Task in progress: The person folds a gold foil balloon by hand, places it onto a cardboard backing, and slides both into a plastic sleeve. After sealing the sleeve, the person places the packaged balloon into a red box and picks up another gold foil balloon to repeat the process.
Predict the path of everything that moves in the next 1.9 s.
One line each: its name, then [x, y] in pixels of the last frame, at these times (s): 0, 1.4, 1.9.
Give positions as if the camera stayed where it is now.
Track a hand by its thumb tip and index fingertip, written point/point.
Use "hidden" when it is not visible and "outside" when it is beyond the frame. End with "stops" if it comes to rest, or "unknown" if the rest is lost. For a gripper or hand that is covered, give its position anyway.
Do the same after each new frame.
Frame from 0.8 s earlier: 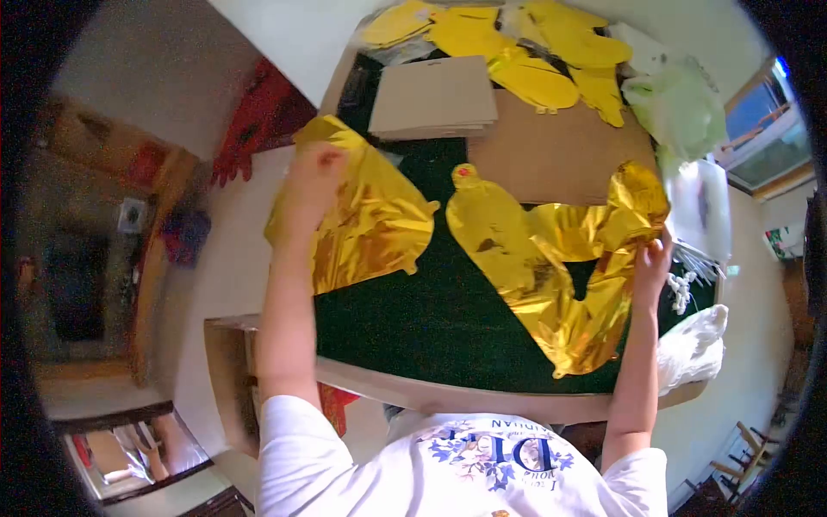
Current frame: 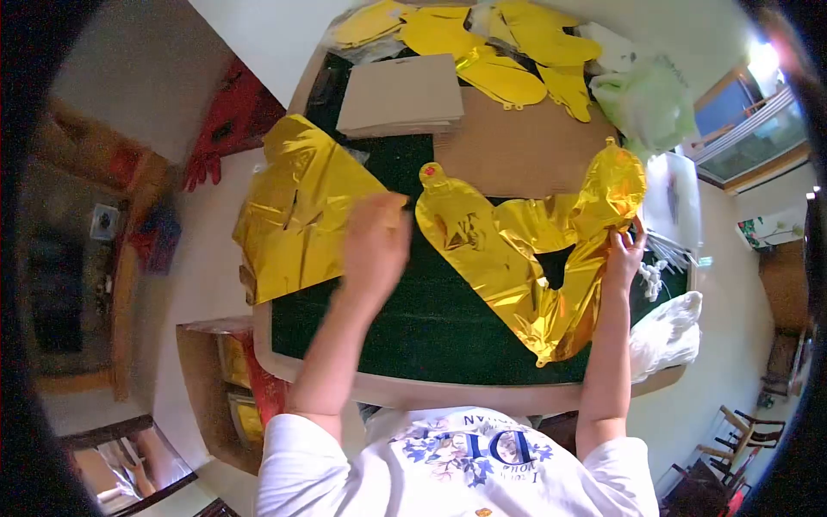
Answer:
gold foil letter A balloon: [532, 256] [516, 243] [510, 243]
left hand: [403, 223]/[400, 200] [474, 224]/[468, 187] [463, 202]/[465, 185]
right hand: [614, 230]/[632, 216] [584, 230]/[594, 207] [628, 161]/[627, 160]

